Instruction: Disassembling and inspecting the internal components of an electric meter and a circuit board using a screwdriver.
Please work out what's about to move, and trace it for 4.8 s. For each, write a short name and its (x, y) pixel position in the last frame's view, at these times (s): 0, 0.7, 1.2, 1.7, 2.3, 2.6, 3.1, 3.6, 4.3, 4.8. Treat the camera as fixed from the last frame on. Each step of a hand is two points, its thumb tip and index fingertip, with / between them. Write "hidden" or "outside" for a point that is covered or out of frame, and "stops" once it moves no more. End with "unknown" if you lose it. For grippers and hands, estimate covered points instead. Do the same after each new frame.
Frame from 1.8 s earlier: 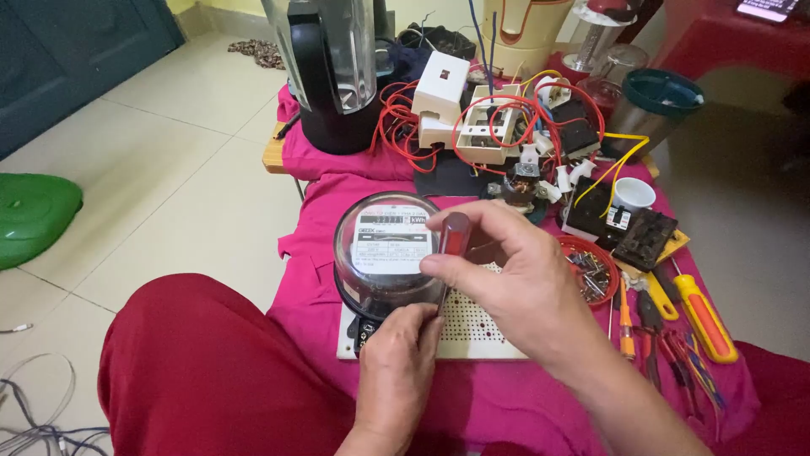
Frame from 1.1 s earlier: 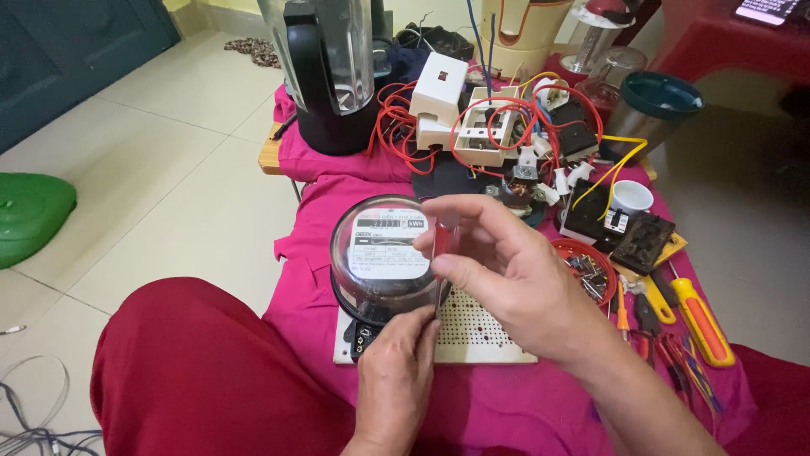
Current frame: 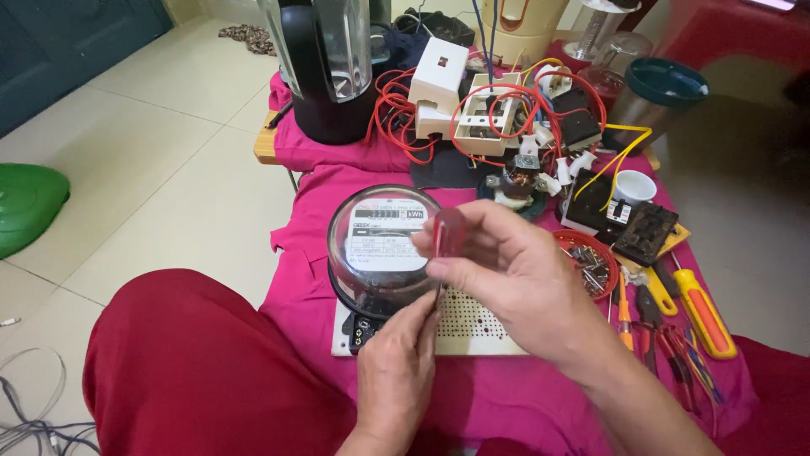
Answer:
red-handled screwdriver: (444, 250) (443, 250) (446, 256) (454, 261) (473, 253) (487, 247) (471, 252) (485, 246) (540, 242) (590, 259)
left hand: (437, 320)/(435, 294) (437, 322)/(436, 304) (439, 322)/(435, 306) (443, 322)/(436, 311) (443, 325)/(439, 310) (441, 332)/(428, 312) (434, 335)/(422, 324) (433, 333)/(435, 313) (431, 334)/(433, 320) (430, 335)/(432, 328)
right hand: (438, 274)/(429, 230) (434, 280)/(434, 224) (435, 291)/(427, 234) (432, 289)/(428, 243) (451, 268)/(441, 227) (484, 249)/(482, 194) (483, 253)/(472, 179) (499, 244)/(488, 174) (565, 230)/(566, 169) (635, 242)/(640, 203)

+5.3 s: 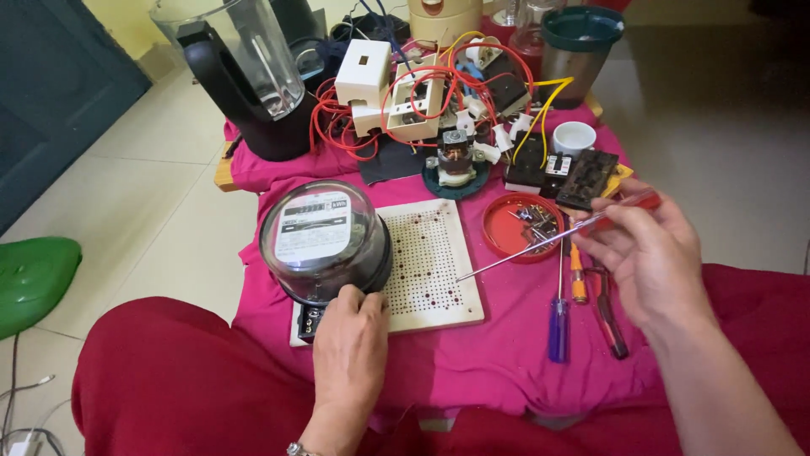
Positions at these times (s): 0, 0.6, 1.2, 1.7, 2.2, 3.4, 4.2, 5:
red-handled screwdriver: (572, 231) (587, 230) (589, 232) (578, 235) (600, 202) (640, 168) (656, 166) (387, 227)
left hand: (381, 312)/(378, 304) (379, 314)/(371, 306) (379, 314)/(373, 305) (379, 316)/(371, 308) (378, 315)/(373, 298) (483, 272)/(483, 263) (489, 252)/(496, 244) (315, 329)/(312, 320)
right hand: (618, 210)/(625, 182) (639, 212)/(652, 191) (640, 212)/(651, 202) (621, 212)/(631, 200) (631, 178)/(661, 163) (672, 147)/(703, 132) (698, 141)/(730, 124) (420, 187)/(426, 182)

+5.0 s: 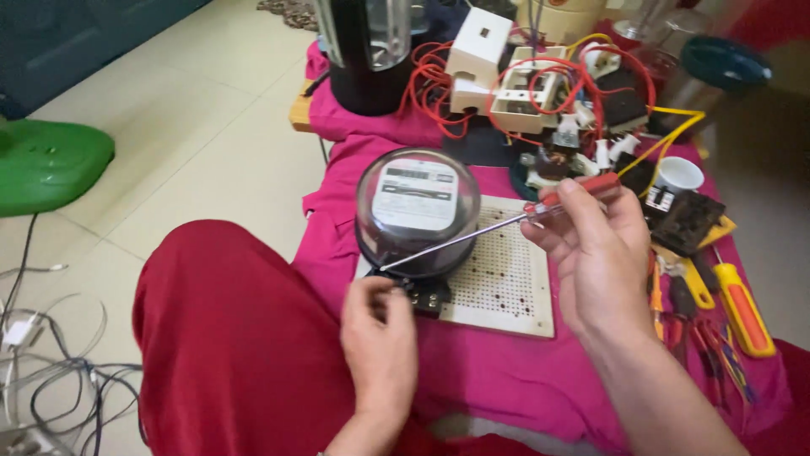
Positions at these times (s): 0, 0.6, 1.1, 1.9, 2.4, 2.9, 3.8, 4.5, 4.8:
red-handled screwdriver: (516, 219) (377, 219) (369, 210) (348, 205) (338, 203) (327, 192) (312, 186) stops
left hand: (396, 298)/(392, 288) (347, 296)/(356, 275) (353, 294)/(360, 276) (354, 296)/(361, 277) (354, 295)/(365, 276) (357, 271)/(356, 256) (345, 240)/(351, 249) (349, 248)/(343, 228) (346, 250)/(345, 242)
right hand: (577, 189)/(579, 185) (383, 209)/(392, 174) (372, 198)/(383, 161) (348, 202)/(334, 164) (336, 195)/(334, 162) (315, 195)/(302, 160) (271, 180)/(302, 164) (305, 192)/(265, 157) (284, 194)/(293, 149)

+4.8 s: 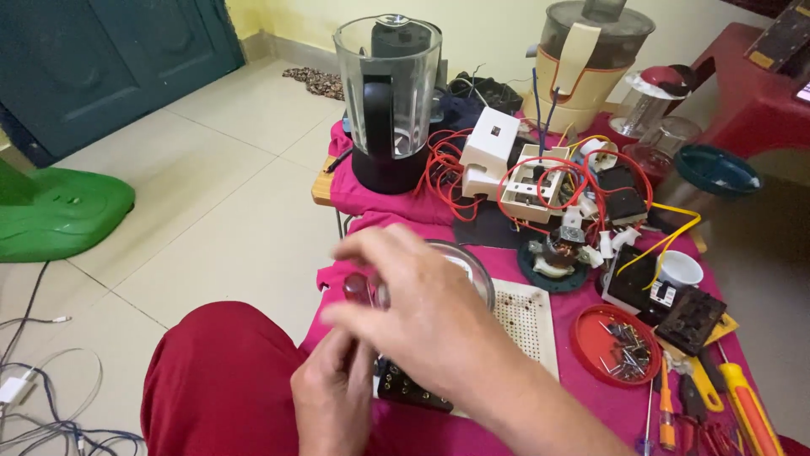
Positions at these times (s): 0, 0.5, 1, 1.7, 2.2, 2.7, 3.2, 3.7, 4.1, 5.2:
red-handled screwdriver: (359, 296) (370, 288) (365, 300) (387, 306) (393, 313) (398, 305) (400, 302) (404, 301) (403, 297) (409, 293)
left hand: (371, 342)/(369, 332) (372, 343)/(370, 324) (375, 345)/(366, 332) (365, 375)/(368, 359) (369, 380)/(376, 368) (372, 371)/(376, 355) (373, 369)/(378, 358) (368, 366)/(373, 357) (368, 377)/(375, 373) (367, 374)/(371, 366)
right hand: (335, 311)/(341, 260) (351, 299)/(344, 259) (361, 320)/(337, 282) (382, 319)/(353, 280) (374, 318)/(365, 291) (396, 315)/(375, 269) (369, 304)/(382, 282) (382, 292)/(392, 256) (407, 305)/(389, 261) (412, 291)/(373, 245)

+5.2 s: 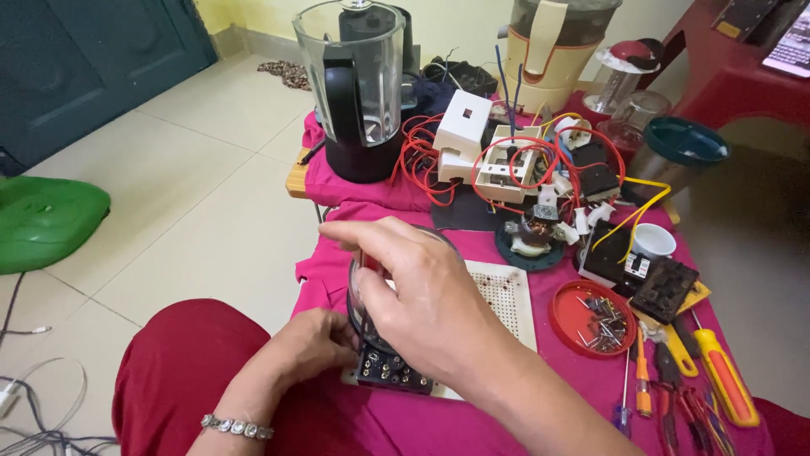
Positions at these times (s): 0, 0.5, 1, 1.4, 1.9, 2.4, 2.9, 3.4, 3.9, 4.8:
red-handled screwdriver: (368, 279) (362, 285) (361, 281) (362, 295) (355, 290) (353, 290) (349, 287) (357, 296) (355, 290) (374, 288)
right hand: (371, 276)/(330, 232) (355, 281)/(328, 238) (345, 271)/(338, 232) (350, 279)/(346, 241) (349, 293)/(348, 231) (336, 291)/(337, 254) (329, 292)/(331, 252) (352, 309)/(310, 254) (356, 302)/(328, 259) (347, 289)/(350, 252)

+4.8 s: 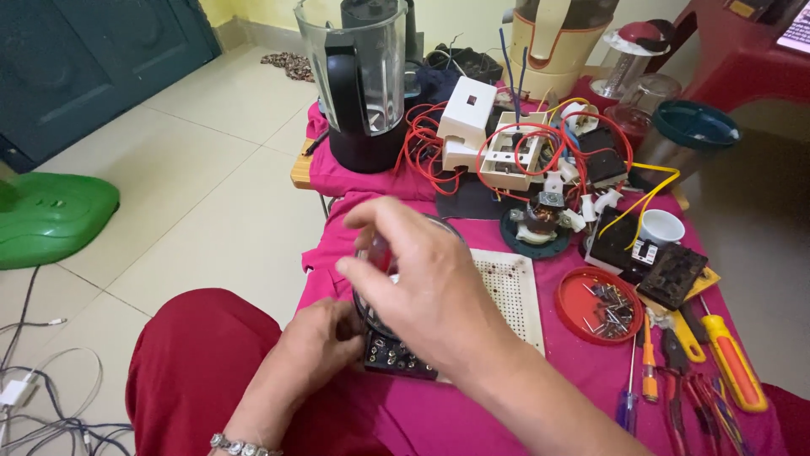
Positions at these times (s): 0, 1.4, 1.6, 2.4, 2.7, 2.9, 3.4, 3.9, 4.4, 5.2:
red-handled screwdriver: (377, 266) (694, 322) (703, 330) (780, 364) (692, 355) (591, 330) (526, 360) (517, 366) (516, 363) (509, 352)
left hand: (352, 348)/(355, 345) (574, 303)/(576, 299) (581, 299)/(581, 294) (575, 297)/(577, 270) (567, 293)/(568, 254) (478, 219)/(473, 187) (331, 233)/(331, 249) (339, 248)/(361, 254) (341, 241)/(363, 247) (341, 226)/(363, 234)
right hand: (350, 267)/(353, 231) (772, 326)/(769, 319) (774, 338)/(771, 339) outside/(808, 351) (713, 281)/(709, 281) (566, 257)/(567, 264) (460, 239)/(464, 255) (446, 238)/(456, 269) (445, 241)/(465, 269) (433, 226)/(458, 255)

